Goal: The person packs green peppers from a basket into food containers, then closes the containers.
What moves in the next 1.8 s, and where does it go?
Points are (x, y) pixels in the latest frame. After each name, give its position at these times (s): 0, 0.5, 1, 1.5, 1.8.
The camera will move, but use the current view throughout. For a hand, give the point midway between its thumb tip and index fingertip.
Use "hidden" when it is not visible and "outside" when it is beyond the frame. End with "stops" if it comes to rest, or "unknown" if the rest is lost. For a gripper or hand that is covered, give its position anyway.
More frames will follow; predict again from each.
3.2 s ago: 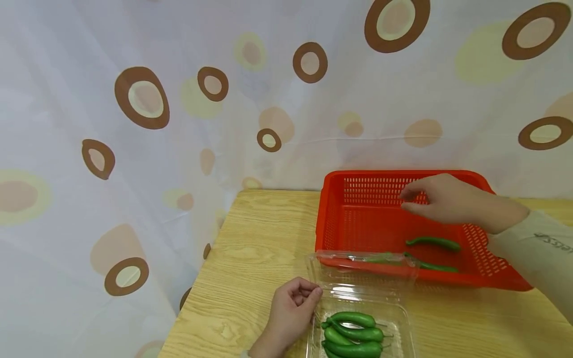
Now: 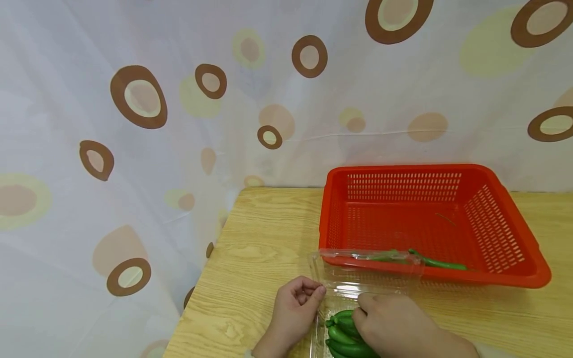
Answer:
green pepper: (346, 316) (344, 316) (346, 316) (363, 319) (363, 319)
right hand: (368, 317) (366, 314) (364, 323) (362, 311) (384, 203)

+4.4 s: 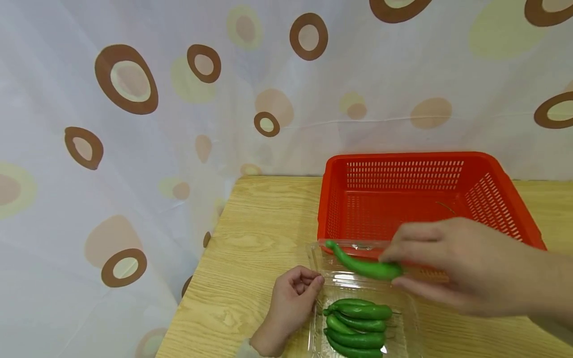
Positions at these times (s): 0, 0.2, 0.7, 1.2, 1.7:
green pepper: (363, 266) (359, 325) (355, 340) (356, 352) (355, 352)
right hand: (387, 275) (381, 332) (388, 344) (389, 348) (397, 261)

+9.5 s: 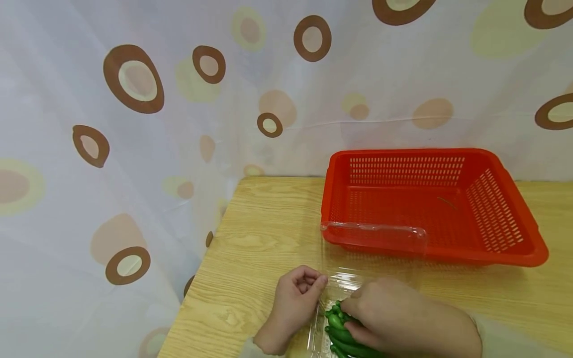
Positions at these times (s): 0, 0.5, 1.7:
green pepper: (342, 310) (340, 308) (370, 318)
clear plastic clamshell container: (369, 290) (369, 290) (379, 296)
right hand: (355, 319) (351, 324) (423, 299)

